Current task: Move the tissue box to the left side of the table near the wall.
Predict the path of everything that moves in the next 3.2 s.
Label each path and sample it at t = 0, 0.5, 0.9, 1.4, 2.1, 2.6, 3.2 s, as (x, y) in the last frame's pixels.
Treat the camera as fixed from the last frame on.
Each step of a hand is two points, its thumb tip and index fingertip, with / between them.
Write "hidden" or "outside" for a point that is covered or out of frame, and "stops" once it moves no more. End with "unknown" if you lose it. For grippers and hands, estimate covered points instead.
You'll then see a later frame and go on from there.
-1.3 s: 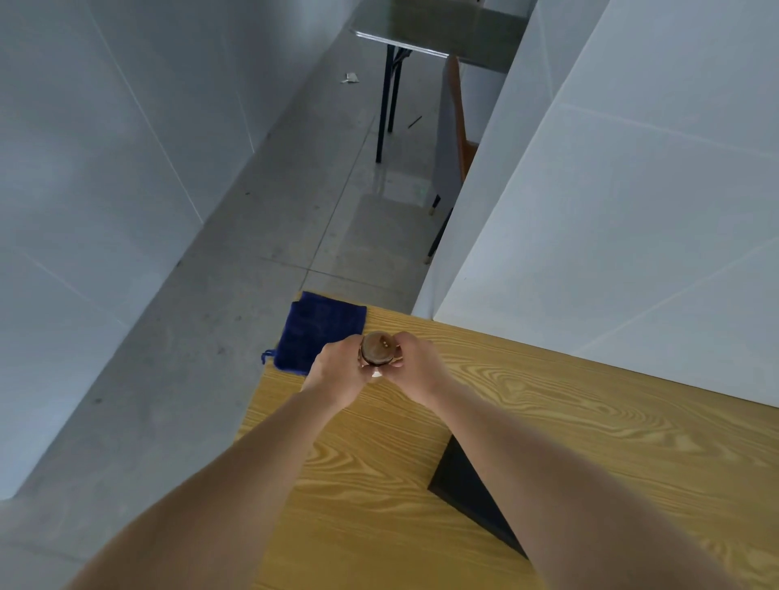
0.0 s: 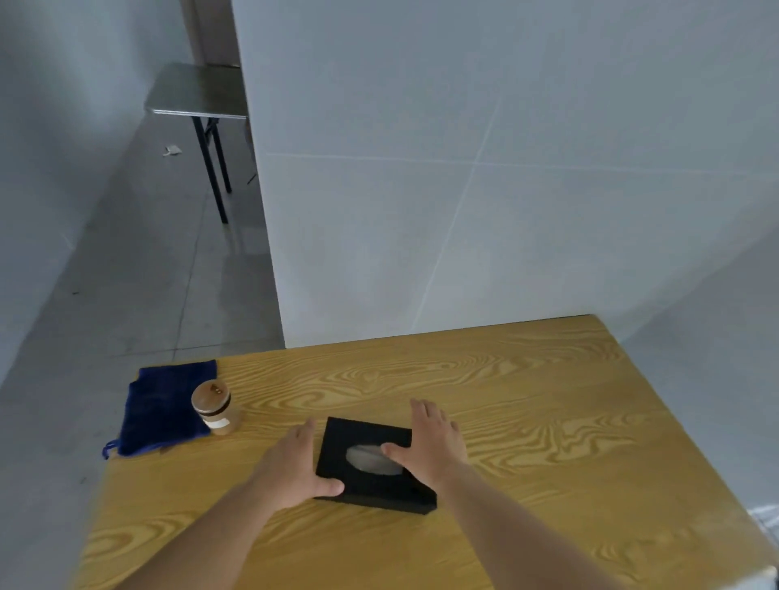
black tissue box: (376, 465) (372, 465) (374, 463) (369, 416) (343, 360) (338, 354) (337, 356)
left hand: (348, 482)/(311, 411) (359, 512)/(324, 421) (358, 501)/(339, 434) (354, 456)/(331, 405) (332, 392)/(301, 356) (325, 386)/(294, 351) (321, 386)/(292, 354)
right hand: (380, 442)/(414, 394) (389, 503)/(443, 434) (390, 510)/(441, 434) (389, 457)/(414, 395) (366, 385)/(379, 341) (362, 377)/(377, 343) (362, 377)/(376, 347)

